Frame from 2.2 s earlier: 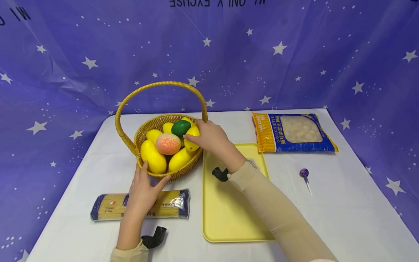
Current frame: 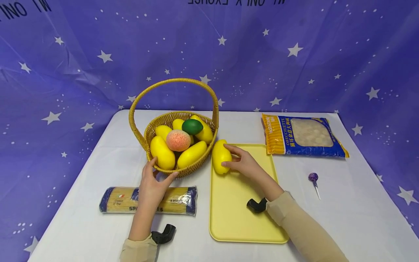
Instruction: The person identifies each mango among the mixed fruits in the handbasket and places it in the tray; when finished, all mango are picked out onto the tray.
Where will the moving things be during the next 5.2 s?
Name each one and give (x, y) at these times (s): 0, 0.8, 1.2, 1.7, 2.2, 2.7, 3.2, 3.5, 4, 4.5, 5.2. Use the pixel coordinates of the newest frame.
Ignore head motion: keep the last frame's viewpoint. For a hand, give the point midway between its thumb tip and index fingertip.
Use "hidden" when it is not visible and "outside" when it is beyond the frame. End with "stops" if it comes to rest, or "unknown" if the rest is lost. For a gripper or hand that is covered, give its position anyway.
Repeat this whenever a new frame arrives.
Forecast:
yellow mango: (204, 130) (204, 130) (204, 130) (204, 130) (204, 130) (195, 123) (194, 122) (194, 121) (194, 121) (196, 119) (213, 122)
right hand: (222, 154) (225, 156) (227, 156) (228, 144) (201, 130) (196, 126) (196, 127) (196, 128) (196, 126) (198, 121) (214, 120)

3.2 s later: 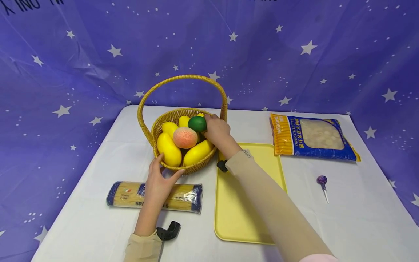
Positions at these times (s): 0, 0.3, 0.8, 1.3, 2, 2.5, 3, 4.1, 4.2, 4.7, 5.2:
yellow mango: (204, 119) (203, 119) (203, 119) (206, 117) (223, 120) (242, 133) (251, 152) (246, 156) stops
right hand: (203, 125) (203, 126) (203, 123) (206, 119) (223, 118) (245, 130) (255, 148) (250, 151) (250, 151) (242, 139) (178, 146)

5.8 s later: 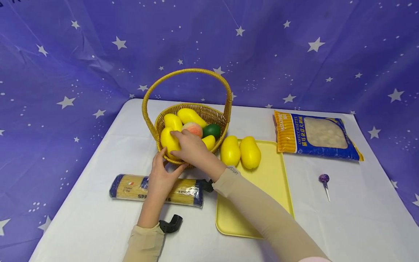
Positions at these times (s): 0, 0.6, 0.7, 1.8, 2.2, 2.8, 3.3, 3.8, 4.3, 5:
yellow mango: (170, 143) (169, 142) (169, 141) (197, 130) (236, 126) (276, 148) (273, 154) stops
right hand: (169, 142) (166, 141) (167, 141) (195, 126) (238, 122) (279, 141) (275, 148) (275, 147) (283, 145) (238, 129)

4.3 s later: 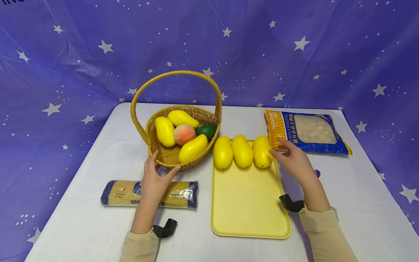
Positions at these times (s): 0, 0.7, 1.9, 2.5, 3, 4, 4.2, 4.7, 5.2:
yellow mango: (193, 148) (193, 148) (187, 151) (186, 150) (187, 150) (188, 147) (191, 144) (220, 179) (221, 188)
right hand: (274, 143) (228, 130) (183, 148) (180, 150) (180, 149) (183, 148) (189, 149) (220, 185) (221, 195)

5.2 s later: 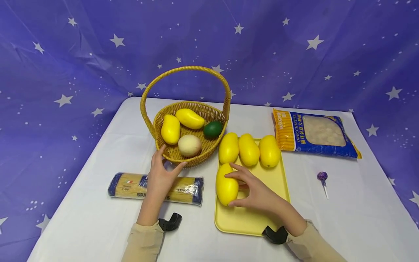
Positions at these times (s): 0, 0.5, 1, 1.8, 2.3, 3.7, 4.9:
yellow mango: (190, 119) (190, 119) (190, 119) (190, 119) (190, 118) (188, 115) (266, 155)
right hand: (226, 192) (230, 191) (231, 189) (218, 129) (192, 117) (189, 116) (274, 161)

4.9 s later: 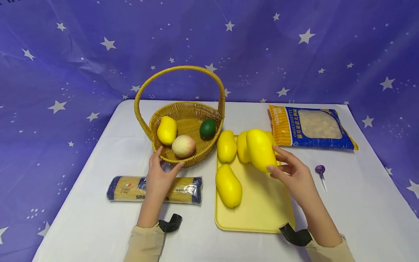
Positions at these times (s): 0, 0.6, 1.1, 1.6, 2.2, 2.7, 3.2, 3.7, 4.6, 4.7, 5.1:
yellow mango: (261, 151) (256, 183) (252, 185) (251, 186) (251, 185) (252, 192) stops
right hand: (270, 157) (263, 187) (260, 191) (257, 190) (257, 191) (267, 184) (237, 144) (181, 124) (169, 125) stops

